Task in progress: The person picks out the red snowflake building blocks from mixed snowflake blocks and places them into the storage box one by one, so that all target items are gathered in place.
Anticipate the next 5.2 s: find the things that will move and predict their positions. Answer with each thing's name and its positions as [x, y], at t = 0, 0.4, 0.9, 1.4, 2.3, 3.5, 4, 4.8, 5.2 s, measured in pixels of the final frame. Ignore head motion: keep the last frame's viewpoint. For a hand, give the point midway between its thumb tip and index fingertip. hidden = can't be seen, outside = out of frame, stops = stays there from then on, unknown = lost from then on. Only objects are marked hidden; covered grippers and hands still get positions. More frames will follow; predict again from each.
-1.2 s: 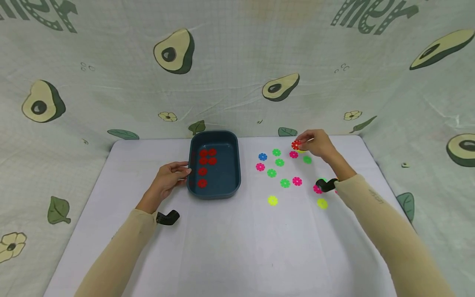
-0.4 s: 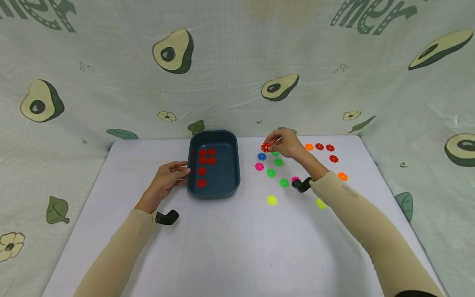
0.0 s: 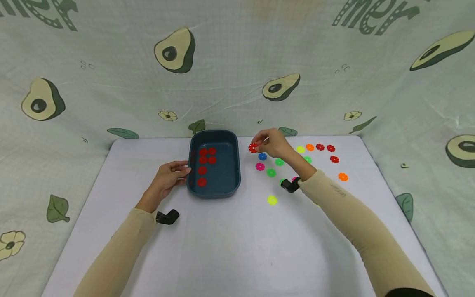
red snowflake block: [253, 148] [237, 149] [220, 151] [207, 157] [205, 167] [210, 169] stops
right hand: [256, 146] [240, 147] [221, 150] [208, 156] [206, 164] [212, 166] [213, 162] [227, 153] [248, 151]

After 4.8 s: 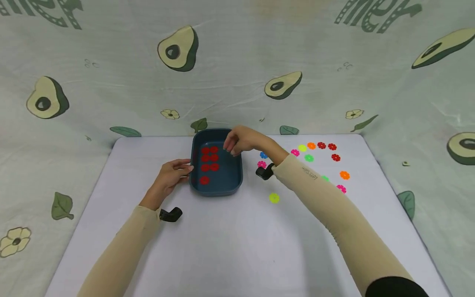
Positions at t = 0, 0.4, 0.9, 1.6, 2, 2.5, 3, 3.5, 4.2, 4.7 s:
right hand: [229, 151] [250, 149] [278, 147] [313, 149] [333, 153] [346, 157] [345, 156] [339, 156] [338, 156] [336, 153]

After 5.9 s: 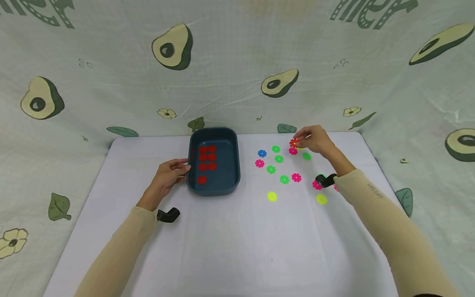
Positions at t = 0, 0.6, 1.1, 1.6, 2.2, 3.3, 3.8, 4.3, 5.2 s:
red snowflake block: [294, 143] [278, 143] [260, 145] [238, 149] [216, 154] [203, 167] [208, 173] [211, 176] [212, 178]
right hand: [300, 142] [282, 141] [263, 143] [240, 147] [216, 153] [203, 166] [208, 171] [212, 174] [213, 163]

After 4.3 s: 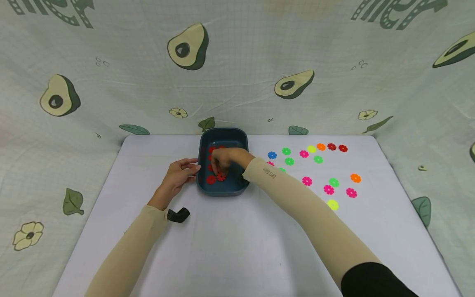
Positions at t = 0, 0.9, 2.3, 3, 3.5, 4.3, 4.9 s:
right hand: [222, 175] [224, 163] [287, 152] [322, 148] [339, 145] [348, 144] [347, 146]

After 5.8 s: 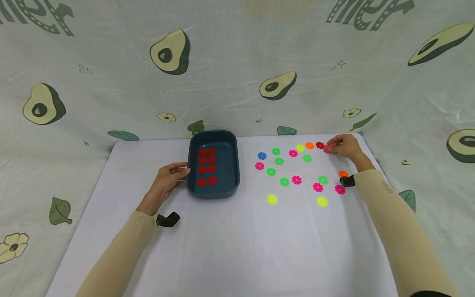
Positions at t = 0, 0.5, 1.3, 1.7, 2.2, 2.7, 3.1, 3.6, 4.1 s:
red snowflake block: [328, 148] [313, 138] [267, 136] [244, 139] [227, 140] [216, 143] [213, 146] [213, 148] [216, 151]
right hand: [334, 146] [319, 136] [271, 133] [247, 137] [229, 138] [218, 141] [215, 143] [216, 146] [219, 148]

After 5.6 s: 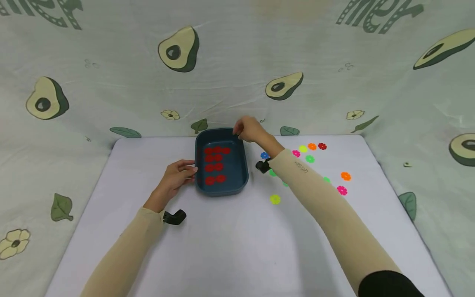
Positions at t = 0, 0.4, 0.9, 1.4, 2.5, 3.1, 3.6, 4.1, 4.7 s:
red snowflake block: [322, 146] [322, 146] [322, 146] [322, 146] [322, 144] [325, 148] [323, 143] [295, 137] [255, 143]
right hand: [239, 135] [275, 133] [310, 138] [327, 141] [326, 145] [330, 148] [329, 142] [299, 135] [258, 141]

